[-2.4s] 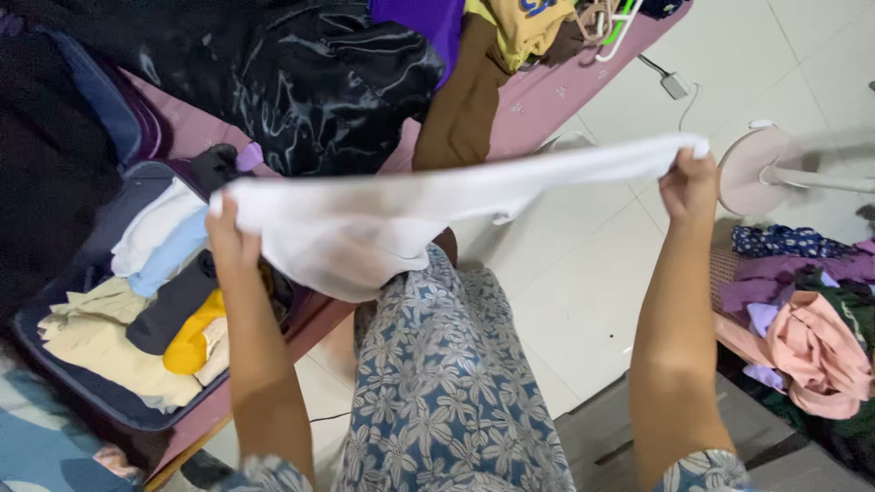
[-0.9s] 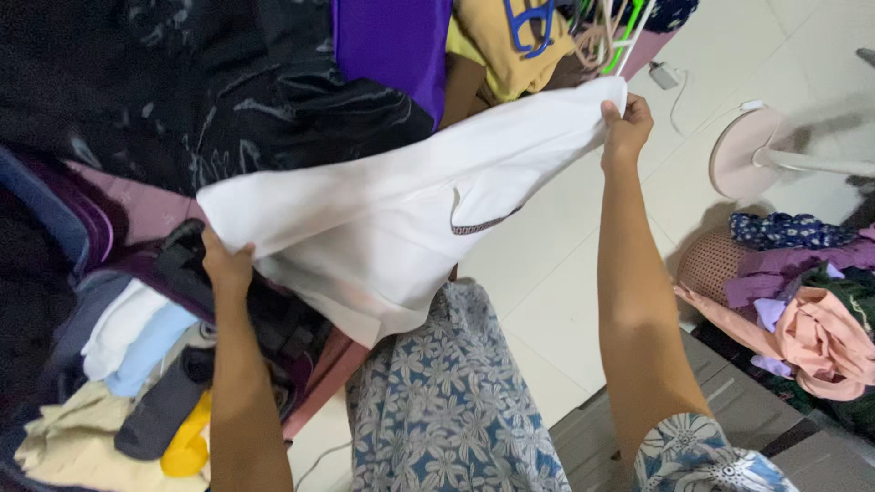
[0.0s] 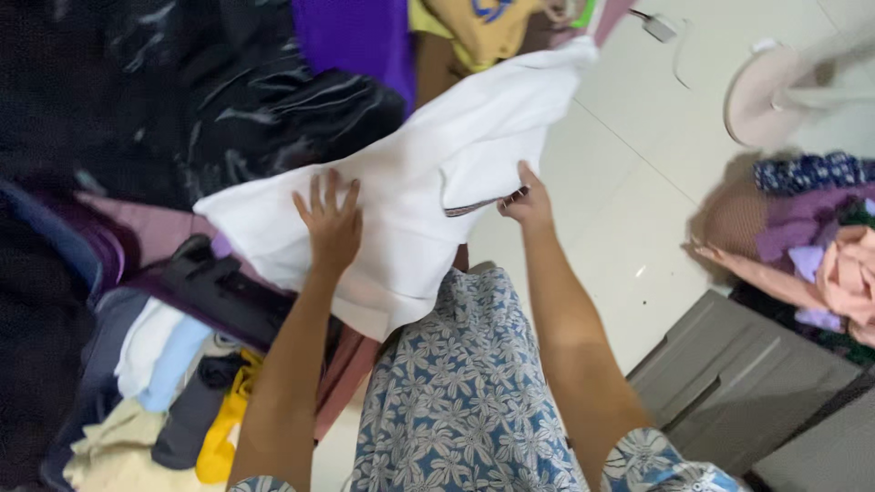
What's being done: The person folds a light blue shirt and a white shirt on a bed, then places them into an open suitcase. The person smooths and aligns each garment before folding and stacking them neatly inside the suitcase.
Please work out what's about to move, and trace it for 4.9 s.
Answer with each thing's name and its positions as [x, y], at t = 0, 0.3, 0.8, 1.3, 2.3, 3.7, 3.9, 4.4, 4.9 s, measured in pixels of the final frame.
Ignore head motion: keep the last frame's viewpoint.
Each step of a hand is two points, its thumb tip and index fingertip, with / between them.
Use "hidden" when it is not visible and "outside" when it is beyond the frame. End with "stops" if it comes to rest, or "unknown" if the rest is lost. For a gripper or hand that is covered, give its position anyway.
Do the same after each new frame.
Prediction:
white shirt with patterned trim: [399, 202] [419, 181] [414, 187] [450, 190] [432, 176] [424, 188] [424, 185] [410, 201] [403, 219]
left hand: [351, 210]/[348, 182] [463, 156]/[476, 134] [477, 153]/[488, 125] [456, 118]/[451, 115] [518, 165]/[519, 131] [457, 146]/[448, 140] [462, 144]/[446, 134] [404, 288]/[375, 277] [371, 326]/[366, 307]
right hand: [528, 162]/[520, 169] [557, 179]/[566, 169] [535, 190]/[549, 183] [595, 69]/[601, 81] [556, 161]/[568, 154] [556, 122]/[562, 111] [548, 98]/[562, 84] [514, 209]/[507, 207] [401, 357]/[384, 327]

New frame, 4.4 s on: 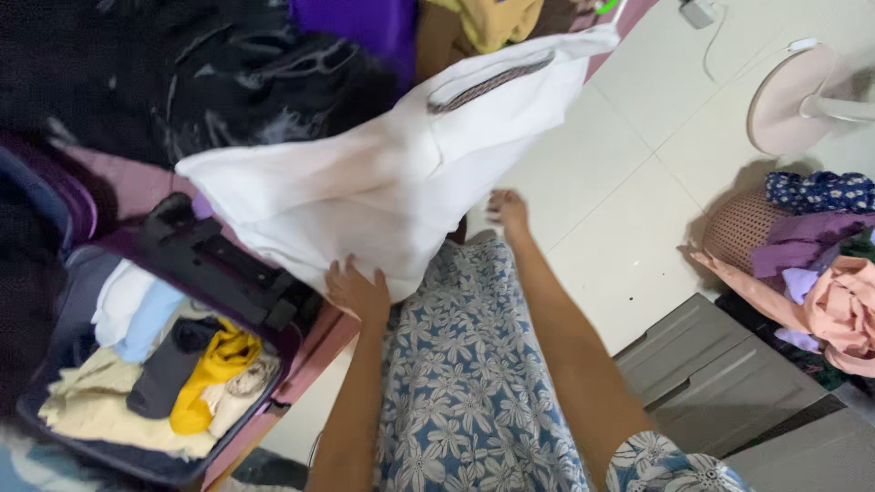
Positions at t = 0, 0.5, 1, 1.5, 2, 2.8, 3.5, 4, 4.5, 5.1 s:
white shirt with patterned trim: [390, 178] [381, 196] [393, 188] [459, 183] [451, 147] [451, 147] [400, 195] [373, 172] [416, 154] [417, 157]
bunch of plastic hangers: [599, 7] [599, 7] [599, 7] [599, 7] outside outside outside outside outside hidden
yellow garment: [495, 19] [495, 19] [495, 19] [495, 19] outside outside outside stops
left hand: [376, 267]/[347, 253] [345, 300]/[341, 280] [342, 257]/[347, 244] [469, 115]/[455, 84] outside/[495, 6] [524, 23]/[505, 19] [293, 186]/[289, 164] [231, 159]/[214, 146] [298, 198]/[269, 181] [360, 299]/[356, 291]
right hand: [499, 194]/[493, 191] [368, 334]/[352, 304] [432, 250]/[430, 224] [653, 59]/[680, 55] outside outside [554, 95]/[551, 62] [589, 18]/[592, 5] [584, 145]/[589, 135] [513, 204]/[498, 198]

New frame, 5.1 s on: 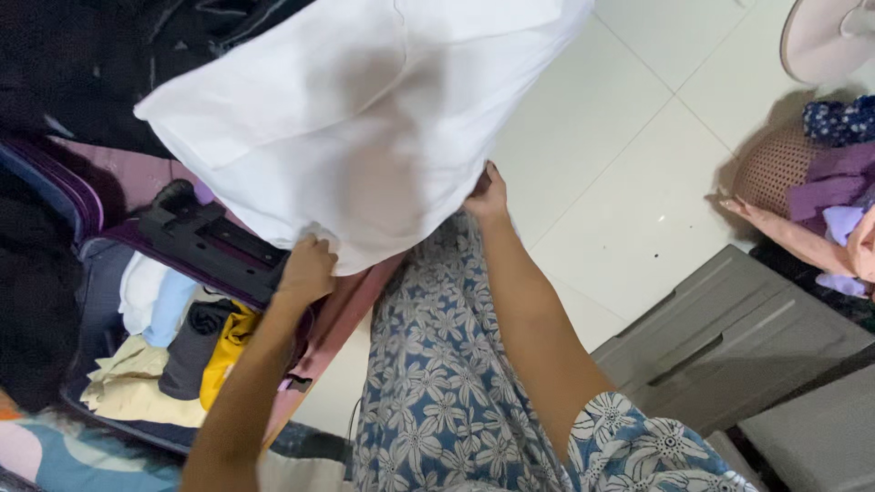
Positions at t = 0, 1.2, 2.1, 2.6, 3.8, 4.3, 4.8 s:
white shirt with patterned trim: [376, 116] [398, 126] [338, 108] [309, 109] [343, 86] [309, 78] [343, 60]
left hand: [334, 272]/[330, 264] [273, 252]/[278, 244] [220, 203]/[202, 210] [190, 225]/[189, 231] [353, 123]/[309, 92] [410, 53]/[399, 21] [363, 18]/[363, 4]
right hand: [491, 164]/[475, 160] [597, 142]/[596, 129] [564, 21]/[573, 10] [552, 57]/[560, 49] outside outside unknown

